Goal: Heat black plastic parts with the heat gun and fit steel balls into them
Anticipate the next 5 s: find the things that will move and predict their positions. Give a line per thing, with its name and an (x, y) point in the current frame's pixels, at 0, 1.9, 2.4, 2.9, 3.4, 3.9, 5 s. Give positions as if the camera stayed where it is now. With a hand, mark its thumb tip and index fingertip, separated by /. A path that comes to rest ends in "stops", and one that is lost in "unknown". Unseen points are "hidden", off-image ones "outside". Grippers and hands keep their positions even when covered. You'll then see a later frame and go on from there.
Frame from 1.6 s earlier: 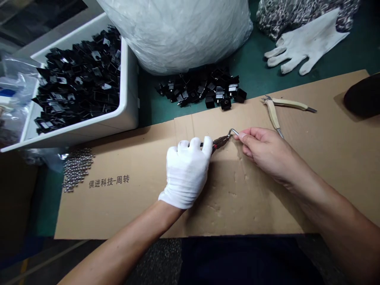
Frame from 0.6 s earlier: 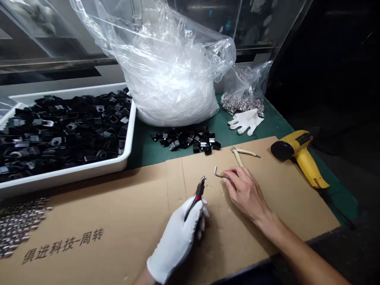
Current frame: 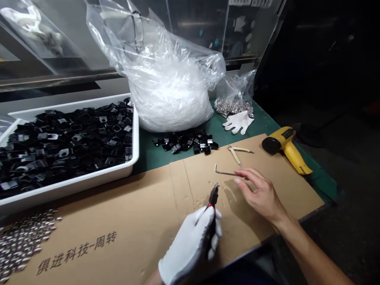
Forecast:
red and black handled pliers: (211, 206) (200, 194) stops
yellow and black heat gun: (284, 142) hidden hidden (267, 197) stops
small steel ball piece: (217, 185) (203, 177) stops
left hand: (215, 205)/(222, 225) (203, 195)/(205, 210) (203, 195)/(205, 209) (204, 197)/(206, 210) (203, 196)/(205, 212) stops

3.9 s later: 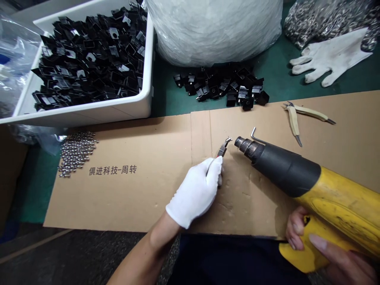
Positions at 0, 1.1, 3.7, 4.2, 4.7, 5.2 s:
red and black handled pliers: (220, 156) (221, 157) (225, 185) stops
yellow and black heat gun: (327, 193) (328, 195) outside stops
cream handled cutters: (299, 116) (299, 116) hidden (240, 184) stops
small steel ball piece: (229, 139) (229, 141) (226, 168) stops
left hand: (222, 158)/(223, 179) (222, 159)/(222, 180) (235, 186)/(240, 201) (237, 194)/(243, 212) stops

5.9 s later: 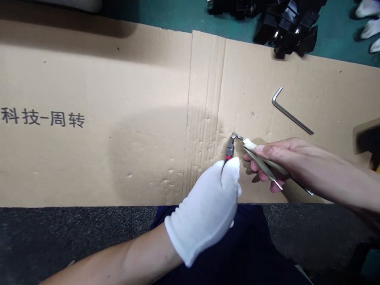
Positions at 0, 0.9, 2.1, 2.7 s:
red and black handled pliers: (229, 158) (229, 156) (232, 167) (233, 166)
cream handled cutters: (261, 158) (260, 159) (250, 149) (249, 149)
left hand: (247, 169)/(249, 187) (244, 164)/(241, 181) (232, 156)/(245, 182) (228, 155)/(247, 181)
right hand: (253, 147)/(255, 174) (248, 151)/(256, 175) (248, 159)/(254, 151) (246, 159)/(249, 153)

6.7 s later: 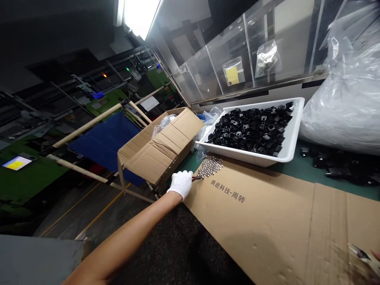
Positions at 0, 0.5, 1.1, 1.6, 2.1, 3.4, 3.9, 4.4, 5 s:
red and black handled pliers: (194, 178) (195, 177) (208, 179) (340, 184) (353, 190) (336, 211) (330, 208) (315, 201) (316, 206)
cream handled cutters: hidden hidden (355, 254) (375, 278) outside outside stops
black plastic part: hidden hidden hidden hidden hidden (337, 191) (334, 191) (326, 189) (329, 197)
left hand: (189, 177)/(189, 178) (188, 177)/(187, 179) (200, 182)/(201, 186) (320, 191)/(313, 186) (339, 200)/(327, 192) (343, 218)/(346, 221) (332, 212)/(337, 219) (325, 206)/(323, 208) (328, 210)/(323, 211)

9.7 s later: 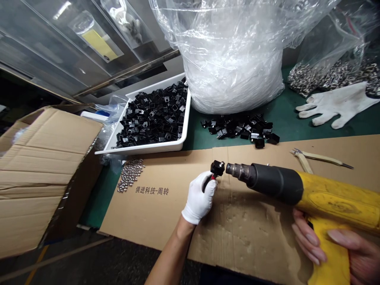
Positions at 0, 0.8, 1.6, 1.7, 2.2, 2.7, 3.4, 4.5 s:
red and black handled pliers: (211, 177) (213, 177) (212, 176) (212, 176) (212, 176) (206, 176) (201, 173) (198, 173)
left hand: (215, 179)/(218, 177) (216, 178)/(218, 178) (216, 179)/(217, 178) (216, 179)/(217, 177) (215, 178)/(217, 179) (209, 180)/(204, 173) (203, 175)/(196, 168) (199, 174)/(192, 165)

